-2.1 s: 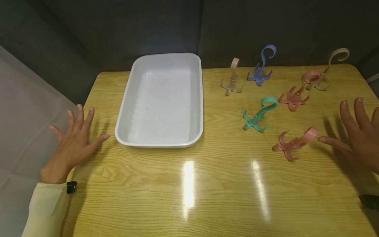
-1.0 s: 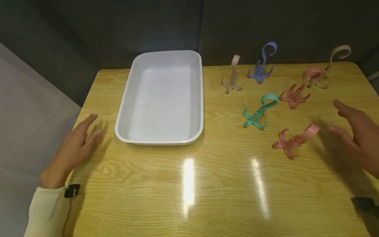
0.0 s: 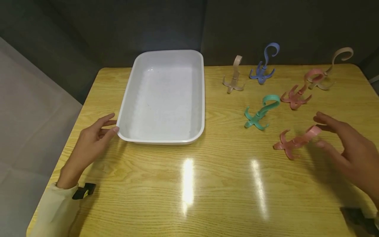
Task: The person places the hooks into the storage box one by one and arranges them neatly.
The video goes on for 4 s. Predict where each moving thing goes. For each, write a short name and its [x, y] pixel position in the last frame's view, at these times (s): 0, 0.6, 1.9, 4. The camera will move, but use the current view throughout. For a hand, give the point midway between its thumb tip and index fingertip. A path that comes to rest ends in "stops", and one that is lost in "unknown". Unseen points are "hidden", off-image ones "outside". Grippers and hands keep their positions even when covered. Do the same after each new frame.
right hand: [317, 125] [310, 132] [309, 122] unknown

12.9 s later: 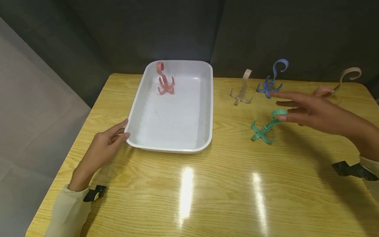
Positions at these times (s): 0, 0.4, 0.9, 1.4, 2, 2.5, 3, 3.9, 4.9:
green plastic hook: [267, 128] [267, 128] [267, 128] [268, 126] [268, 126] [268, 122] [266, 118] [247, 102] [226, 90]
right hand: [279, 106] [278, 112] [276, 113] [279, 114] [280, 114] [279, 109] [277, 105] [260, 96] [232, 76]

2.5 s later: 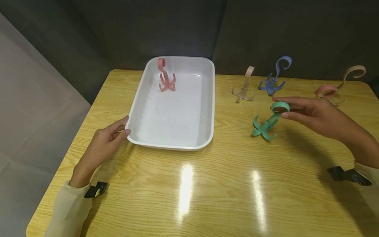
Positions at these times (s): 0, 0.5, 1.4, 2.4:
green plastic hook: [270, 120] [269, 116] [250, 100] [228, 88]
right hand: [282, 107] [279, 103] [263, 94] [235, 74]

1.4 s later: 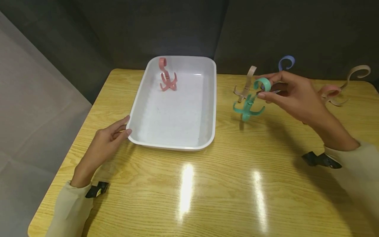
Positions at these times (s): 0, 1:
green plastic hook: [252, 100] [230, 88]
right hand: [266, 94] [237, 73]

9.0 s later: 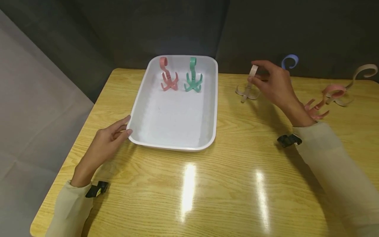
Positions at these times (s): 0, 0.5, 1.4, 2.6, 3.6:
beige plastic hook: [249, 85] [248, 84] [249, 80] [242, 71] [229, 67]
right hand: [254, 72] [254, 70] [256, 64] [247, 56] [234, 50]

